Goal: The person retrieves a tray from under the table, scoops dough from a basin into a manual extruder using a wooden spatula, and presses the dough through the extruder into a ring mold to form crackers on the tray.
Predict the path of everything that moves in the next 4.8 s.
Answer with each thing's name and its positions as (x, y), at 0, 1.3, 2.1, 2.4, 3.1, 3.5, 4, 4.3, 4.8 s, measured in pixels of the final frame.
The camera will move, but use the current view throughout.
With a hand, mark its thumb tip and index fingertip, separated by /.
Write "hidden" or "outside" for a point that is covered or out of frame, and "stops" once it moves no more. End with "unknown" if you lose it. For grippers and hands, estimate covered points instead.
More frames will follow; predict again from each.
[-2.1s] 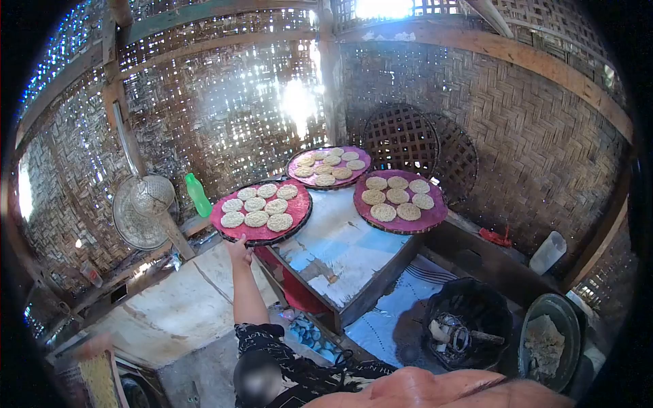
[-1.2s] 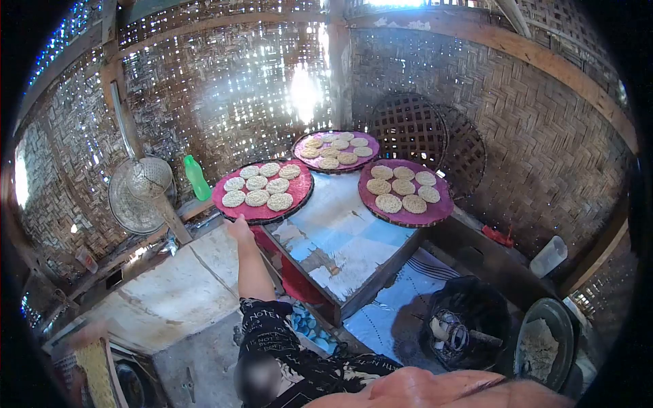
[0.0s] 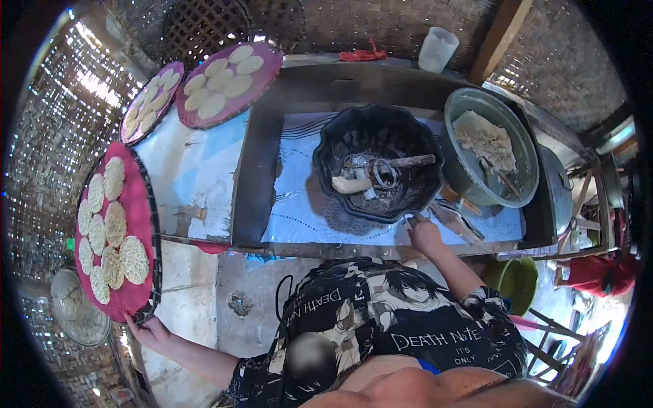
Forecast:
red-lined tray of crackers: (117, 235) (368, 184) (369, 184) (370, 183) (163, 171) (128, 208) (125, 195) stops
white ring mold: (413, 216) (426, 225) (425, 224) (481, 226) (435, 219) (413, 216) (413, 215) (413, 215) (395, 213)
left hand: (125, 317)/(124, 307) (305, 210)/(304, 192) (304, 207)/(305, 191) (301, 210)/(302, 193) (137, 251)/(134, 240) (125, 255)/(120, 253) (117, 238)/(113, 241) (114, 242)/(114, 243) (121, 247)/(128, 238)
right hand: (409, 235)/(408, 227) (448, 256)/(443, 243) (445, 249)/(442, 235) (473, 250)/(475, 243) (437, 243)/(431, 239) (423, 246)/(423, 242) (420, 245)/(420, 241) (418, 241)/(421, 236) (407, 227)/(406, 224)

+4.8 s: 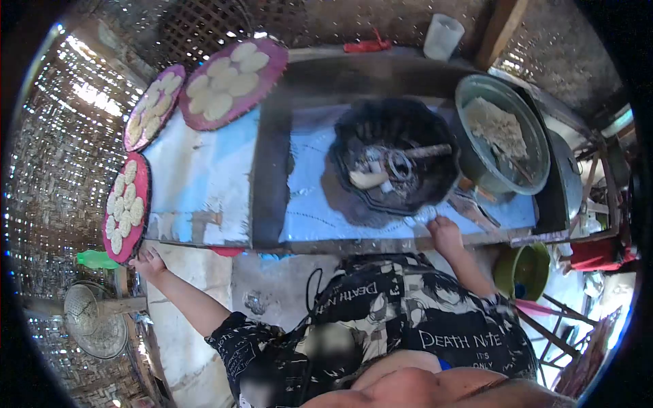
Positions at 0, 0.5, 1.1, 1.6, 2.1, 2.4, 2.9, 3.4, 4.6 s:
white ring mold: (420, 215) (408, 201) (408, 201) (408, 201) (408, 201) (408, 201) (408, 201) hidden hidden
round woven bamboo tray: hidden hidden hidden hidden (482, 249) (489, 282) (520, 272) (404, 185) (412, 166)
red round liner sheet: (229, 252) (229, 252) (229, 252) (229, 252) (229, 252) (229, 252) (229, 252) (229, 252) (204, 291)
left hand: (129, 262)/(136, 252) (263, 242)/(239, 230) (267, 236)/(233, 225) (269, 237)/(236, 223) (266, 237)/(233, 223) (271, 240)/(240, 223) (270, 238)/(241, 221) (265, 268)/(242, 262) (192, 316)/(188, 302)
right hand: (433, 232)/(432, 228) (444, 281)/(444, 272) (463, 247)/(460, 249) (467, 233)/(463, 232) (472, 269)/(475, 262) (488, 313)/(491, 306) (529, 309)/(532, 302) (476, 206)/(469, 195) (523, 251)/(512, 242)

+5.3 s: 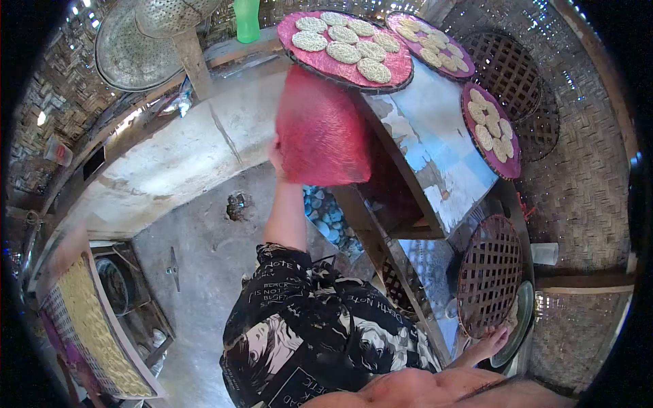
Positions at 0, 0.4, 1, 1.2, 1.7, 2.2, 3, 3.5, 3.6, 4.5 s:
red round liner sheet: (322, 131) (342, 127) (322, 113) stops
purple printed liner sheet: hidden (387, 191) (393, 201) (390, 200) (387, 197) (389, 201) (381, 200) (417, 203) (435, 222) (524, 292)
left hand: (283, 136)/(296, 125) (339, 153)/(331, 150) (395, 194)/(402, 187) (390, 193)/(401, 185) (403, 181)/(408, 169) (389, 190)/(391, 185) (341, 220)/(354, 214) (344, 203)/(307, 169) (361, 211)/(343, 175) (504, 262)/(513, 248)
right hand: (503, 331)/(504, 328) (493, 333)/(495, 330) (485, 331)/(489, 327) (478, 331)/(482, 327) (470, 331)/(474, 327) (466, 329)/(471, 325) (391, 278)/(403, 255) (484, 241)/(483, 232) (498, 252)/(498, 242) (523, 346)/(527, 347)

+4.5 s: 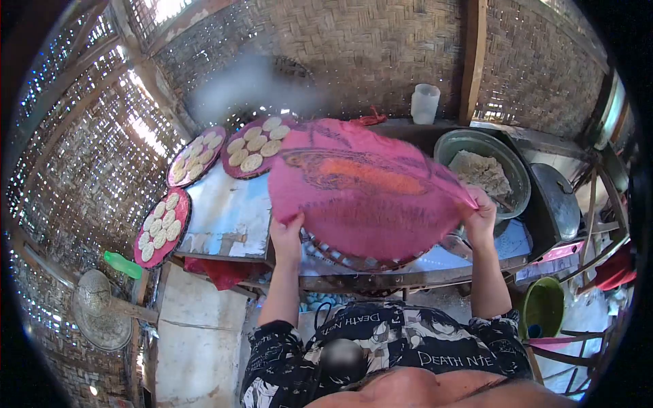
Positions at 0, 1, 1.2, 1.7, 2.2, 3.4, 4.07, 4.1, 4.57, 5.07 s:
round woven bamboo tray: (359, 250) (359, 250) (382, 206) (372, 209) stops
purple printed liner sheet: (367, 189) (373, 207) stops
extruder body with tapered handles: hidden (460, 236) (460, 236) (454, 240) (469, 248) (484, 240) (493, 214) (494, 207) (489, 228) (438, 189)
white plunger with wooden handle: hidden hidden hidden (451, 244) (466, 253) (481, 246) (495, 214) (496, 207) (499, 225) (511, 166)
left hand: (302, 216)/(291, 201) (307, 199)/(312, 194) (295, 201)/(300, 186) (441, 271)/(447, 267) (405, 261)/(402, 257) (428, 229)/(430, 217) (481, 224)/(483, 212) (481, 222)/(482, 211) (471, 231)/(469, 226) (452, 194)/(456, 165)
right hand: (455, 202)/(458, 197) (439, 190)/(430, 187) (448, 184)/(441, 177) (465, 252)/(470, 237) (481, 269)/(488, 256) (497, 268)/(503, 252) (502, 234)/(489, 231) (502, 230)/(491, 225) (505, 235)/(514, 221) (541, 181)/(536, 176)

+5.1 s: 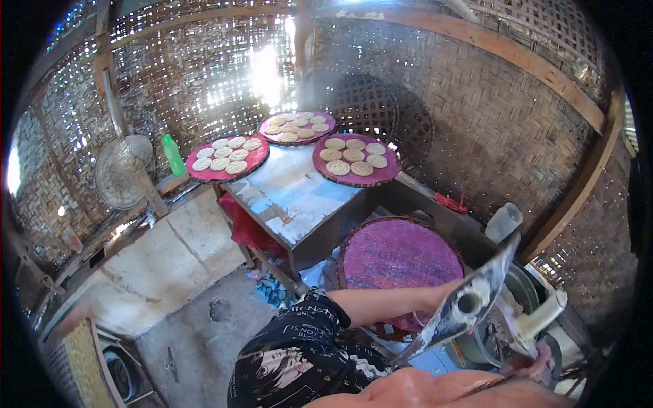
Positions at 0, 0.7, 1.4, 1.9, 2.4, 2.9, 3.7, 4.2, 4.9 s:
extruder body with tapered handles: (466, 304) (467, 303) (456, 320) (460, 324) (471, 320) (465, 324) (447, 326) (444, 326) (442, 328)
white plunger with wooden handle: (531, 324) (504, 313) (487, 326) (490, 332) (489, 333) (484, 335) (470, 334) stops
wooden spatula: hidden (503, 331) (507, 317) (495, 313) (510, 308) (496, 315) (491, 326) (485, 319) (496, 310)
scoop of white dough: hidden hidden hidden hidden hidden hidden hidden (475, 296) (494, 294)
left hand: (472, 315)/(493, 295) (484, 315)/(486, 298) (476, 324)/(474, 313) (480, 327)/(477, 317) (480, 307)/(482, 304) (472, 305)/(477, 306) (452, 303)/(462, 306) stops
right hand: (543, 353)/(542, 346) (494, 344)/(497, 340) (499, 322)/(499, 319) (484, 319)/(483, 323) (504, 311)/(503, 312) (492, 321)/(492, 321) (485, 325)/(485, 331) (476, 323)/(475, 326) (487, 321)/(486, 316)

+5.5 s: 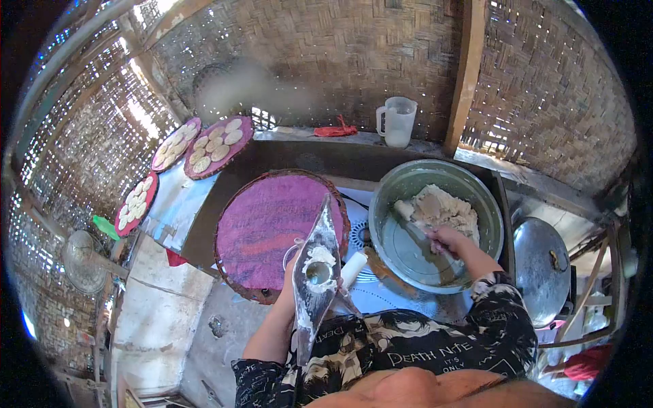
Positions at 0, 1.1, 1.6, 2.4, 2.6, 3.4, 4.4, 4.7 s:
extruder body with tapered handles: (317, 273) (355, 255) (347, 242) (347, 242) (355, 251) (354, 246) (334, 224) (345, 221)
white plunger with wooden handle: (349, 277) (368, 271) (366, 262) (362, 262) (368, 268) (367, 262) (358, 244) (366, 241)
wooden spatula: (425, 231) (430, 218) (439, 224) (443, 215) (428, 214) (437, 216) (398, 224) (396, 241)
scoop of white dough: (404, 209) (364, 249) (353, 226) (353, 229) (362, 236) (357, 228) (336, 207) (350, 210)
left hand: (301, 247)/(321, 249) (362, 250)/(356, 230) (348, 236)/(345, 224) (345, 232)/(346, 224) (356, 242)/(353, 230) (354, 240)/(349, 228) (329, 212)/(334, 207) (330, 204)/(341, 201)
right hand: (426, 233)/(428, 242) (421, 244)/(406, 223) (455, 235)/(454, 225) (442, 224)/(450, 217) (410, 237)/(415, 230) (425, 233)/(433, 226) (423, 244)/(426, 233) (405, 252)/(412, 240)

